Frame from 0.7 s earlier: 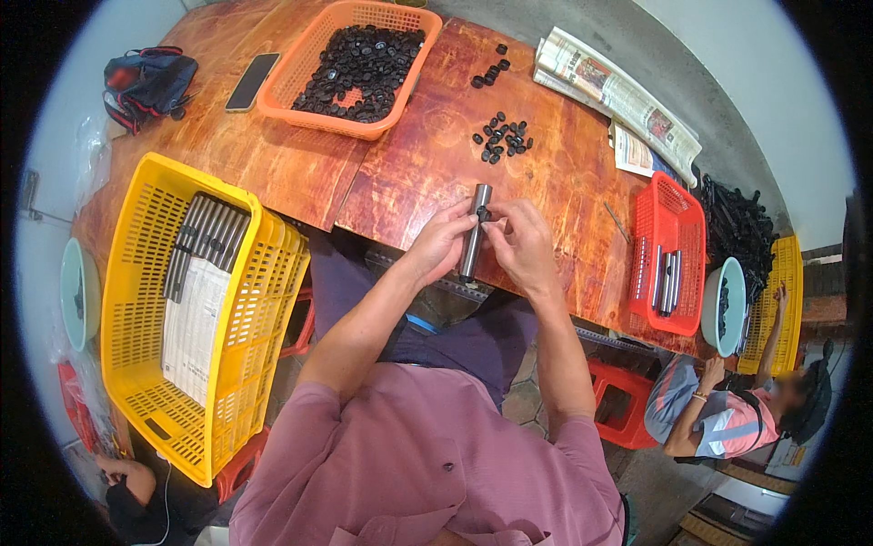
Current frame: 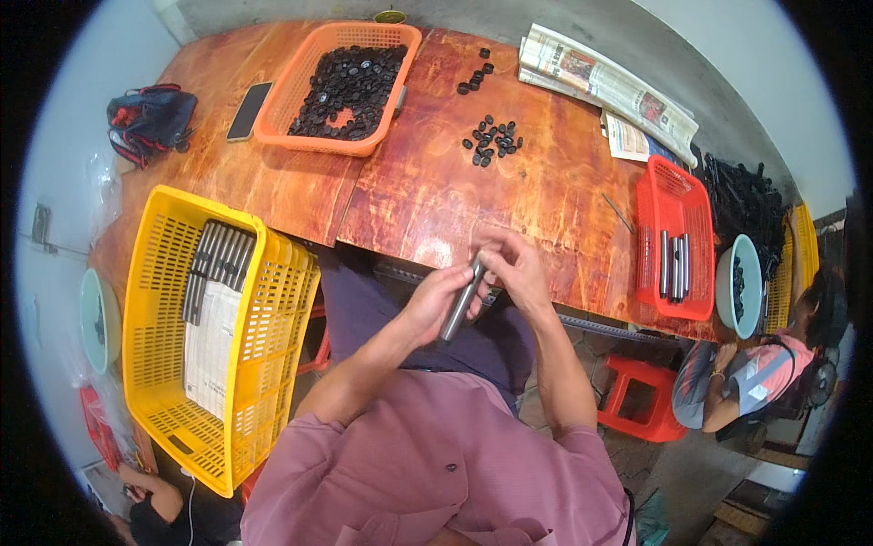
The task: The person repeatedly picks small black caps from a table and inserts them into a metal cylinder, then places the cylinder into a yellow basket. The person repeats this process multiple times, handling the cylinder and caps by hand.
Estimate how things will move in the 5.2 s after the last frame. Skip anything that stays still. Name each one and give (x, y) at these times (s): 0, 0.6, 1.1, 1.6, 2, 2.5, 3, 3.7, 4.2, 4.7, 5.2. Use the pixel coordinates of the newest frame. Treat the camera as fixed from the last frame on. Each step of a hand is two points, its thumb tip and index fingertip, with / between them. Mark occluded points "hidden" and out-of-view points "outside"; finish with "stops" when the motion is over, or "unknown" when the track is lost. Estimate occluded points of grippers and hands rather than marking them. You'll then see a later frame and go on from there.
metal cylinder with side hole: (462, 299) (463, 299) (471, 296) (481, 235) (475, 205) (473, 224) (475, 225) (469, 226) (471, 237) (464, 224) (466, 232)
left hand: (469, 268)/(485, 274) (469, 263)/(486, 287) (479, 264)/(494, 279) (485, 246)/(486, 227) (469, 222)/(475, 196) (472, 235)/(476, 213) (472, 237)/(477, 216) (472, 236)/(477, 216) (468, 250)/(472, 224) (469, 235)/(469, 213) (470, 245)/(471, 221)
right hand: (482, 252)/(483, 233) (474, 254)/(475, 236) (492, 244)/(494, 217) (509, 214)/(499, 209) (501, 204)/(494, 196) (501, 229)/(502, 217) (502, 231)/(505, 218) (484, 184)/(496, 185) (490, 194)/(499, 195) (486, 182)/(493, 179) (487, 191)/(494, 192)

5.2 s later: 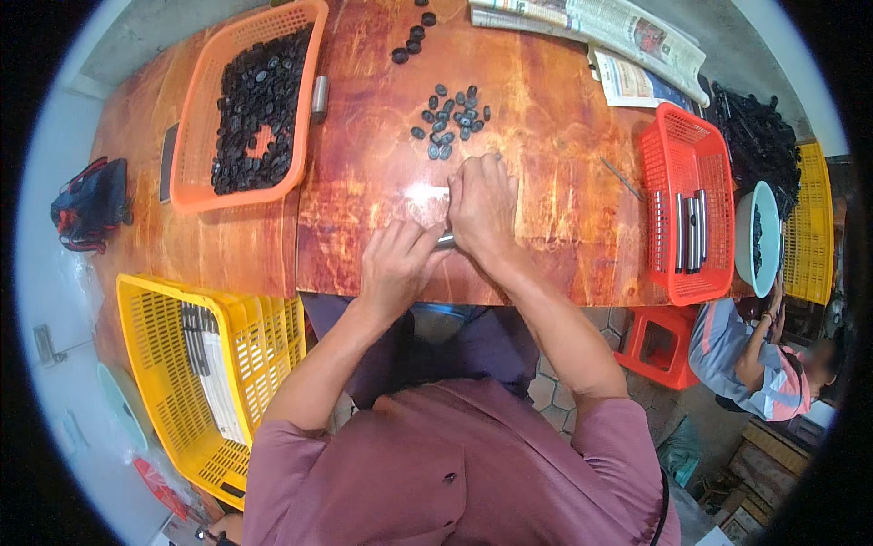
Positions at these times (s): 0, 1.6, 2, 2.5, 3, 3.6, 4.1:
metal cylinder with side hole: (436, 240) (416, 253) (420, 240) (426, 244) (427, 246) (432, 252) (434, 272)
small black cap: hidden hidden hidden (482, 201) (493, 198) (436, 234) (436, 253)
left hand: (444, 256)/(438, 230) (413, 219)/(433, 232) (435, 233)/(430, 215) (433, 239)/(435, 220) (434, 243)/(433, 214) (447, 254)/(445, 213) (432, 255)/(444, 234)
right hand: (453, 183)/(462, 180) (472, 161)/(472, 178) (443, 216)/(445, 209) (488, 210)/(490, 200) (501, 205)/(513, 186) (450, 242)/(446, 223) (445, 262)/(442, 244)

